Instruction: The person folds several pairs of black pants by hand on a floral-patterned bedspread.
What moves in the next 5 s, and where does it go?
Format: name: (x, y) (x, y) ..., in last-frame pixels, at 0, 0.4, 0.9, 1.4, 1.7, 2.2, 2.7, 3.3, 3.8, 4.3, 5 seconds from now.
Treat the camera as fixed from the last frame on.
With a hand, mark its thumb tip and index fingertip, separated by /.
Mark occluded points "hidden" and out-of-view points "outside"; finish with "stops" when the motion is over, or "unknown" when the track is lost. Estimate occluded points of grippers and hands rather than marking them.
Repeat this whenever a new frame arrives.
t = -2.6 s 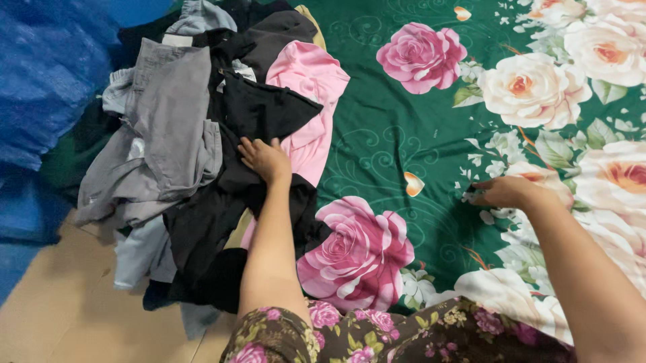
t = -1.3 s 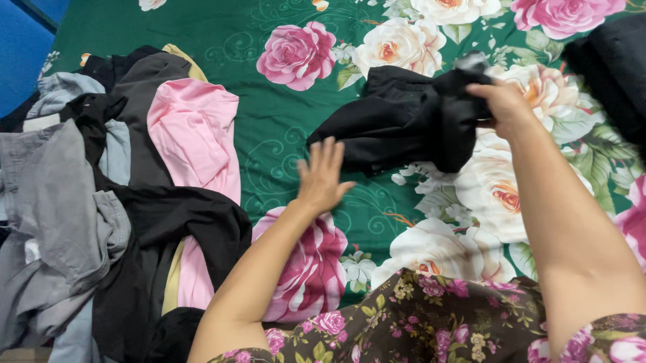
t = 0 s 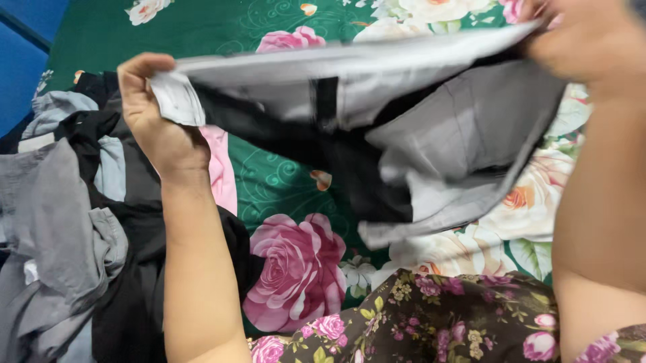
black shorts with grey waistband lining: (368, 126) (397, 159) (346, 111) (365, 112) (355, 114) (263, 114) (408, 149) (378, 146) (378, 146) (382, 148) (388, 163)
left hand: (163, 75)/(161, 72) (363, 134)/(335, 81) (273, 80)/(252, 73) (240, 105)/(239, 91) (225, 126)/(228, 117) (233, 7)/outside (414, 126)/(438, 90) (291, 196)/(271, 174) (268, 188)/(264, 191) (277, 217)/(274, 210) (317, 144)/(304, 133)
right hand: (514, 35)/(514, 24) (415, 72)/(398, 60) (508, 10)/(507, 16) outside/(522, 0) (506, 25)/(491, 8) (308, 163)/(302, 142) (488, 175)/(475, 173) (370, 204)/(366, 173) (365, 215)/(356, 190) (390, 232)/(372, 189) (423, 186)/(425, 178)

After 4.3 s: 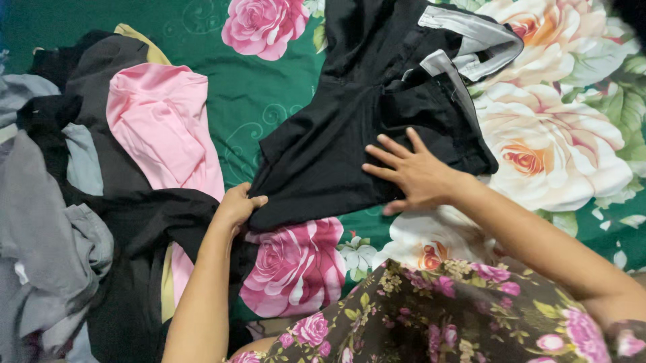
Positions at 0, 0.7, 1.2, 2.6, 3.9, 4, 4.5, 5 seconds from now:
black shorts with grey waistband lining: (376, 116) (381, 132) (393, 149) (388, 143) (397, 131) (398, 123) (399, 126) (394, 133)
left hand: (266, 200)/(264, 193) (302, 119)/(287, 107) (314, 163)/(310, 163) (357, 54)/(349, 50) (348, 50)/(332, 61) (340, 43)/(338, 35) (347, 57)/(342, 53) (364, 77)/(369, 45)
right hand: (386, 210)/(364, 165) (421, 158)/(423, 147) (385, 113)/(399, 92) (396, 64)/(386, 48) (462, 22)/(446, 22) (469, 4)/(447, 11) (445, 42)/(434, 24) (414, 45)/(407, 37)

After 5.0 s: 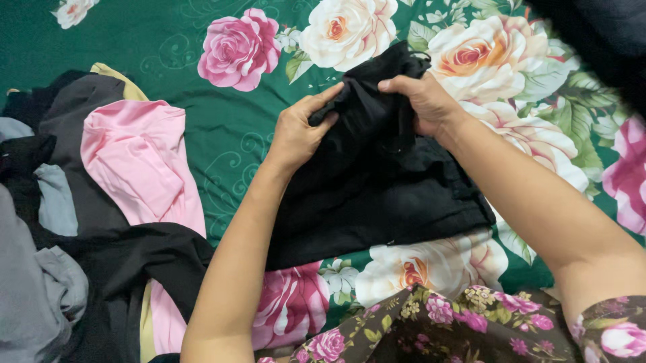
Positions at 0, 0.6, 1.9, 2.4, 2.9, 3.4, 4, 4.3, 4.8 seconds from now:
black shorts with grey waistband lining: (371, 171) (364, 177) (369, 188) (358, 170) (356, 171) (357, 172) (360, 163) (350, 165) (362, 136)
left hand: (336, 119)/(338, 87) (331, 117)/(327, 99) (386, 151)/(345, 100) (270, 86)/(272, 83) (266, 85)/(269, 79) (286, 82)/(287, 69) (276, 137)/(269, 105) (247, 246)/(235, 241) (202, 202)/(184, 179)
right hand: (383, 86)/(375, 77) (355, 109)/(355, 91) (377, 111)/(367, 107) (423, 82)/(416, 82) (414, 104)/(399, 103) (400, 107)/(394, 104) (444, 99)/(450, 93) (438, 193)/(461, 188) (501, 117)/(488, 101)

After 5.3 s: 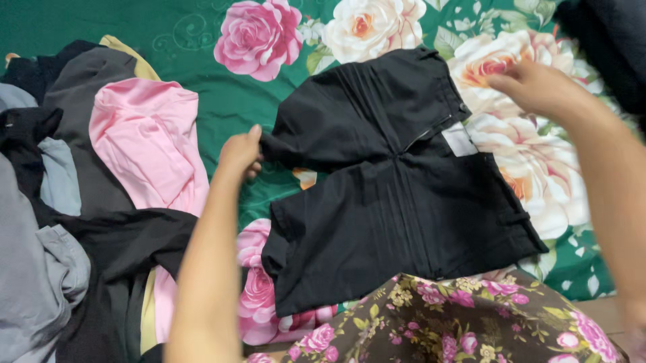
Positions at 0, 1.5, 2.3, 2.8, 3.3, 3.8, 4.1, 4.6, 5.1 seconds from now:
black shorts with grey waistband lining: (389, 176) (385, 112) (365, 137) (359, 133) (376, 135) (378, 140) (369, 137) (393, 142) (390, 147)
left hand: (259, 131)/(257, 149) (226, 32)/(199, 21) (251, 174)/(246, 174) (251, 176)/(237, 163) (317, 267)/(309, 229) (279, 182)/(274, 171) (256, 138)/(258, 132) (258, 49)/(256, 20) (224, 130)/(217, 117)
right hand: (496, 85)/(503, 85) outside (446, 92)/(458, 86) (467, 99)/(479, 80) (489, 148)/(499, 145) (485, 110)/(497, 90) (421, 103)/(421, 79) unknown

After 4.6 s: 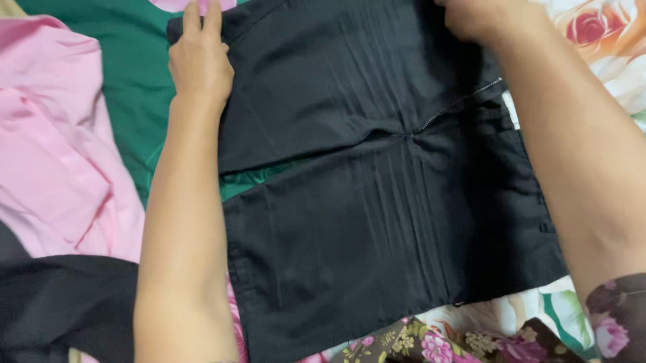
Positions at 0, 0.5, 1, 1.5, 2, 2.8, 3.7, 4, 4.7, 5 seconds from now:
black shorts with grey waistband lining: (384, 161) (389, 192) (399, 195) (384, 191) (404, 154) (402, 160) (396, 163) stops
left hand: (219, 49)/(215, 12) (177, 181)/(166, 167) (288, 310)/(298, 275) (240, 197)/(214, 197) (252, 125)/(240, 120) (281, 90)/(261, 88) (273, 94)/(267, 91) (268, 108)/(244, 102) (353, 223)/(359, 193) (337, 239)/(341, 209)

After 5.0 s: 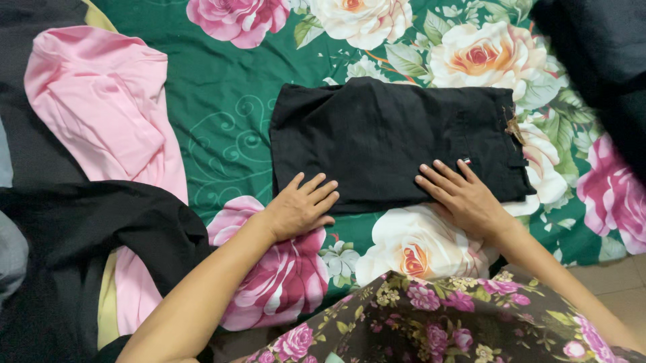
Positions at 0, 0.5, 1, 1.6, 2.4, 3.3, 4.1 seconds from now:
black shorts with grey waistband lining: (396, 144) (396, 138) (453, 110) (379, 123) (384, 132) (314, 130) (323, 148)
left hand: (332, 223)/(337, 194) (334, 210)/(331, 198) (260, 89)/(269, 71) (258, 100)/(240, 103) (396, 155)/(393, 113) (287, 126)/(278, 114) (258, 134)/(249, 142)
right hand: (434, 205)/(417, 176) (472, 186)/(452, 158) (579, 106)/(567, 84) (420, 120)/(431, 84) (483, 148)/(504, 143) (339, 70)/(337, 59) (368, 130)/(372, 121)

